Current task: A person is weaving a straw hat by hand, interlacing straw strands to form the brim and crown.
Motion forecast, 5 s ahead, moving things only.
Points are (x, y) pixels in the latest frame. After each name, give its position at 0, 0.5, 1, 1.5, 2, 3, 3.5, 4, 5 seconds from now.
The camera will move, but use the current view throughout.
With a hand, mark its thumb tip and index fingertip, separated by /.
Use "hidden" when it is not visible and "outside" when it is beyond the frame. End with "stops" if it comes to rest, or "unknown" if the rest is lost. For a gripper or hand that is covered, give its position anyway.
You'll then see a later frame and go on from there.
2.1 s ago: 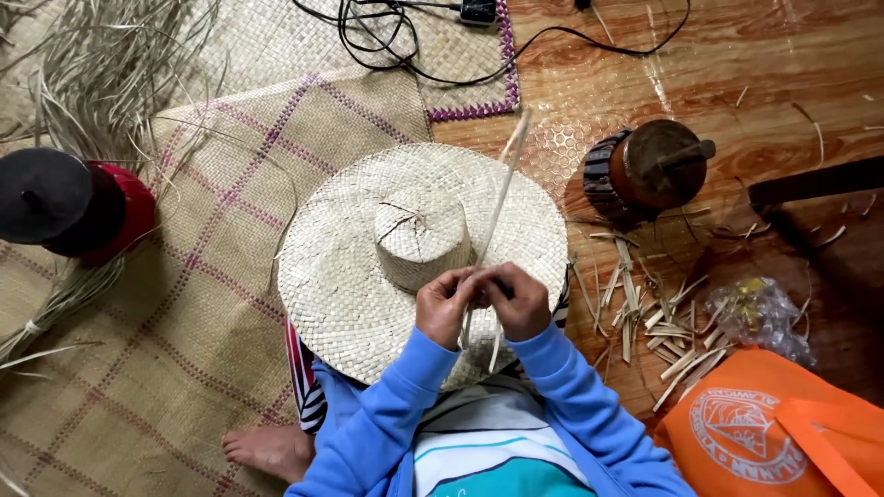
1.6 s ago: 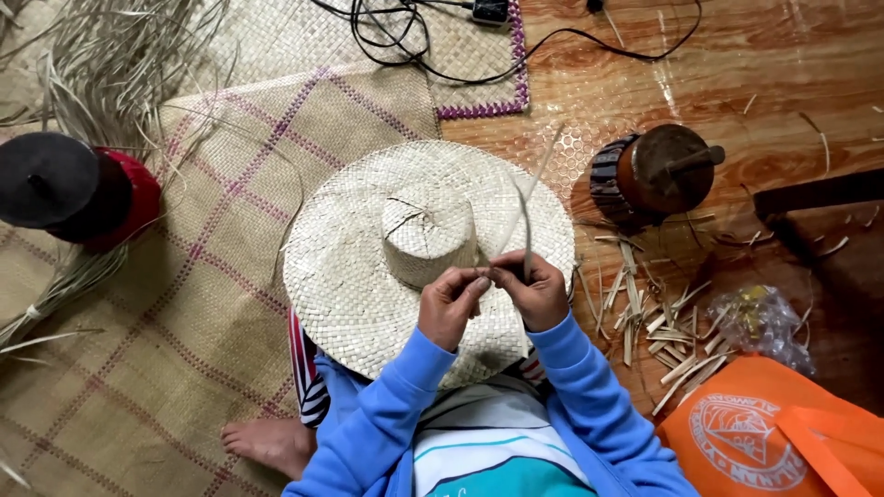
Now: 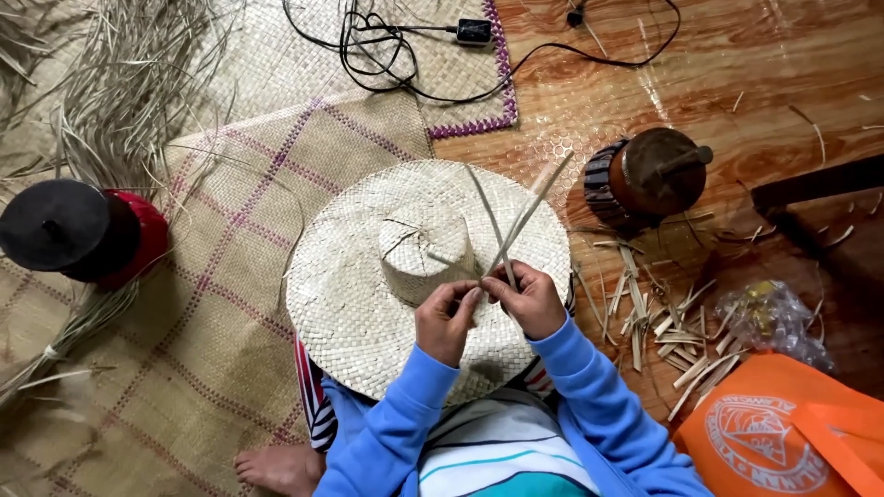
right hand: (485, 281)/(489, 284) (485, 287)/(489, 286) (485, 290)/(487, 285) (489, 284)/(494, 284) (487, 289)/(490, 288) (494, 291)/(496, 284) (489, 290)/(494, 285) (490, 290)/(494, 282) (530, 278)/(511, 274)

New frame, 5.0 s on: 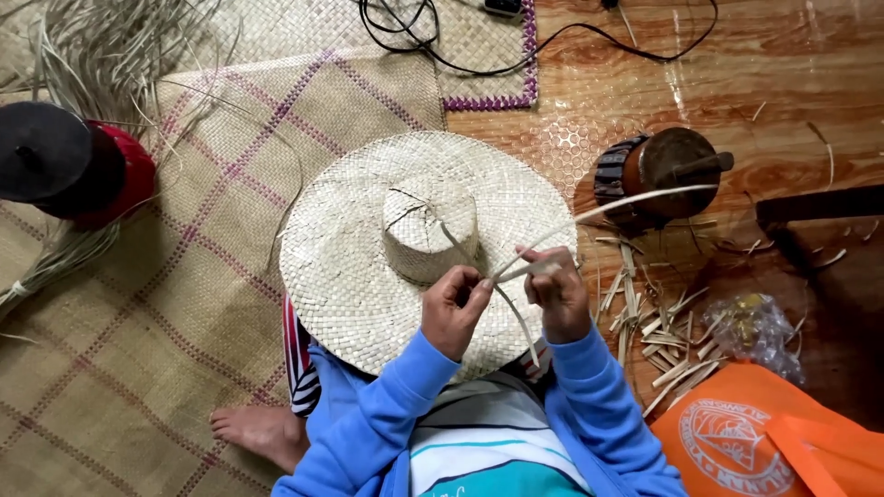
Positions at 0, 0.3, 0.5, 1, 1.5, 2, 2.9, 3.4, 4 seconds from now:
bunch of interlaced straw strands: (493, 279) (496, 284) (493, 291) (496, 279) (498, 282) (493, 281) (480, 277) (446, 252) (441, 263)
single straw strip: (592, 299) (592, 299) (592, 299) (592, 299) (592, 299) (592, 299) (592, 299) (592, 299) (582, 261)
left hand: (488, 280)/(484, 288) (492, 284)/(486, 293) (490, 282)/(488, 289) (488, 283)/(487, 287) (491, 283)/(488, 286) (489, 283)/(486, 291) (467, 289)/(467, 288) (442, 253)/(443, 255) (436, 271)/(443, 268)
right hand: (541, 267)/(521, 261) (524, 277)/(518, 277) (506, 293)/(494, 292) (507, 281)/(505, 267) (506, 284)/(514, 270) (501, 287)/(504, 284) (495, 283)/(496, 281) (564, 306)/(563, 294) (579, 282)/(581, 281)

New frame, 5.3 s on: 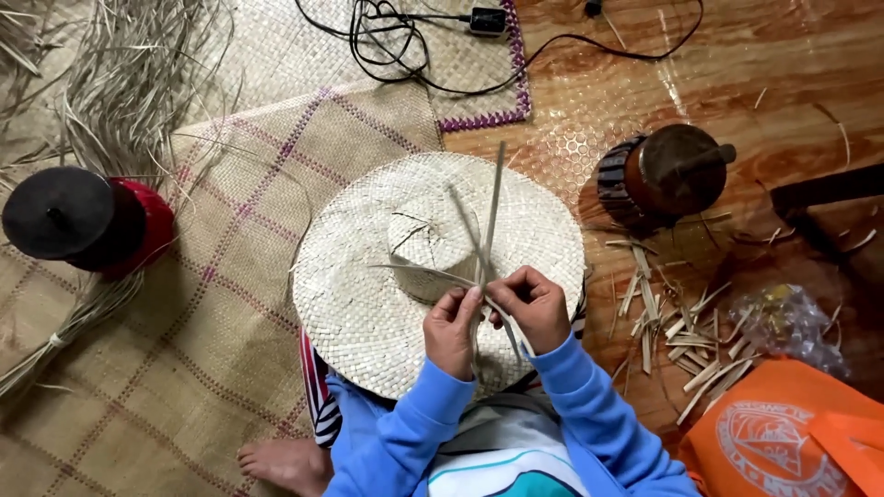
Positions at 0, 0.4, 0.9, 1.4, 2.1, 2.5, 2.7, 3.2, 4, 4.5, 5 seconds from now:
bunch of interlaced straw strands: (479, 287) (480, 288) (473, 278) (470, 277) (447, 279) (470, 284) (483, 290) (480, 290) (487, 286) stops
right hand: (491, 289)/(499, 294) (510, 269)/(509, 277) (485, 291)/(486, 272) (502, 280)/(498, 272) (555, 313)/(557, 304) (609, 310)/(618, 306) (609, 301)/(618, 299) (636, 286)/(636, 290) (499, 305)/(499, 295) (494, 288)/(504, 286) (494, 264)/(484, 260)

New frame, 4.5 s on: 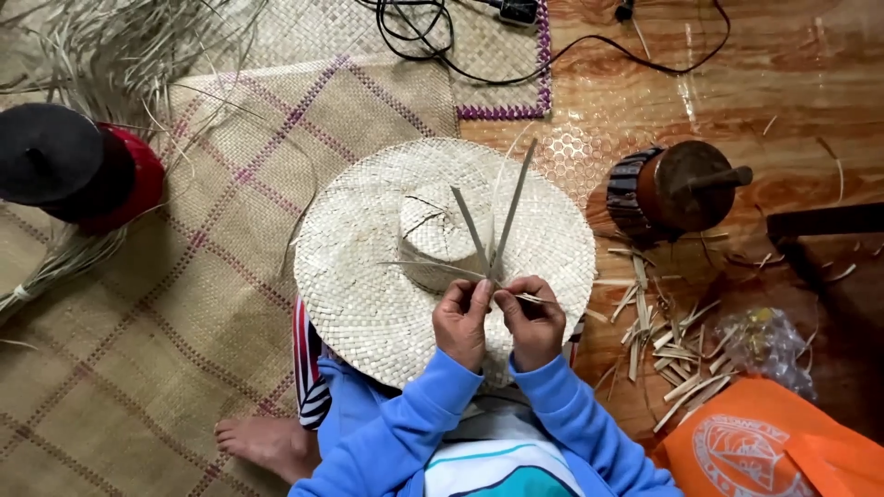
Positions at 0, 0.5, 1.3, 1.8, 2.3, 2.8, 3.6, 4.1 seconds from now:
left hand: (487, 282)/(485, 291) (491, 284)/(490, 294) (498, 285)/(495, 293) (504, 291)/(502, 302) (502, 290)/(499, 302) (493, 285)/(492, 297) (498, 287)/(494, 294) (498, 290)/(491, 288)
right hand: (499, 292)/(509, 291) (506, 267)/(497, 262) (515, 269)/(513, 290) (509, 275)/(512, 275) (530, 269)/(536, 260) (503, 283)/(502, 290) (501, 281)/(492, 277) (497, 276)/(490, 280)

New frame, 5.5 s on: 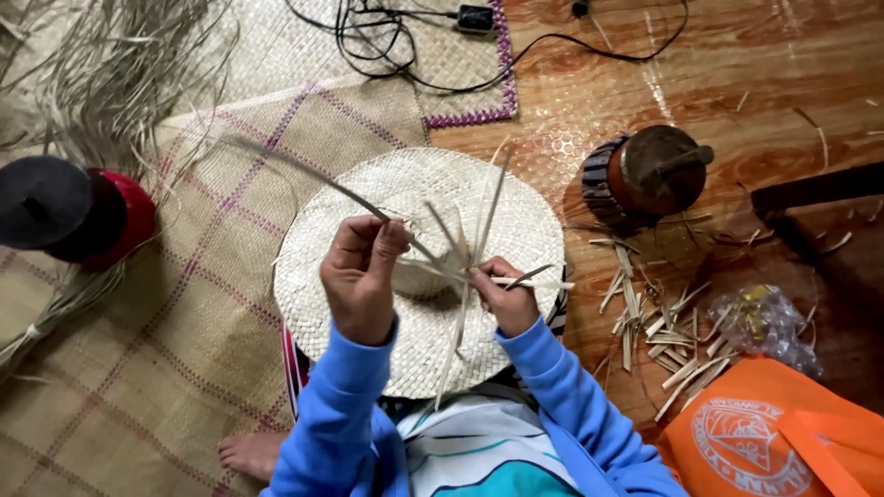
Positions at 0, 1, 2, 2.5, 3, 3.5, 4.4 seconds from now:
left hand: (396, 224)/(394, 225) (457, 289)/(453, 289) (440, 274)/(437, 271) (450, 279)/(444, 273) (451, 280)/(448, 274) (414, 261)/(411, 258) (404, 267)/(406, 267)

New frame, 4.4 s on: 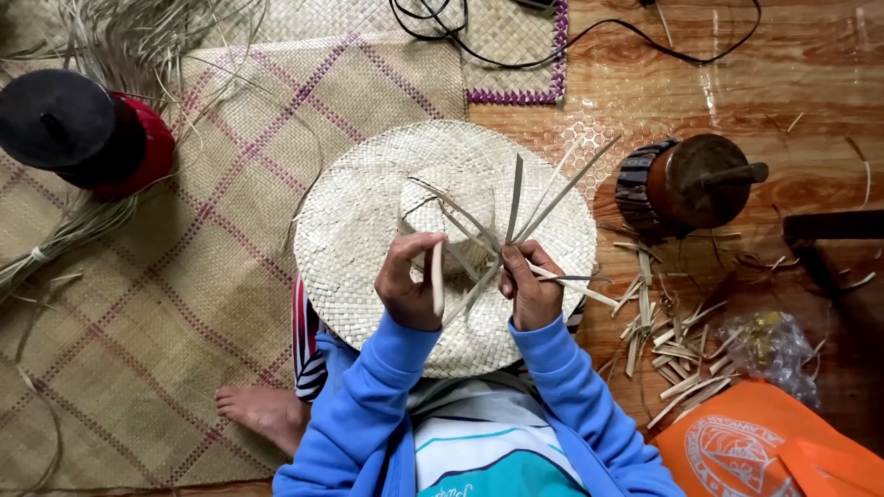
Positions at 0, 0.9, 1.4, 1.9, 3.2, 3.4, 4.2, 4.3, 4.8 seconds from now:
left hand: (439, 238)/(442, 239) (450, 238)/(448, 239) (457, 233)/(452, 232) (425, 224)/(417, 224) (429, 226)/(422, 227) (436, 226)/(428, 227) (472, 243)/(464, 239) (475, 248)/(469, 244) (481, 256)/(478, 249)
right hand: (509, 246)/(507, 258) (507, 247)/(504, 256) (507, 247)/(504, 256) (507, 244)/(506, 256) (508, 246)/(504, 255) (506, 247)/(503, 254) (496, 245)/(495, 260) stops

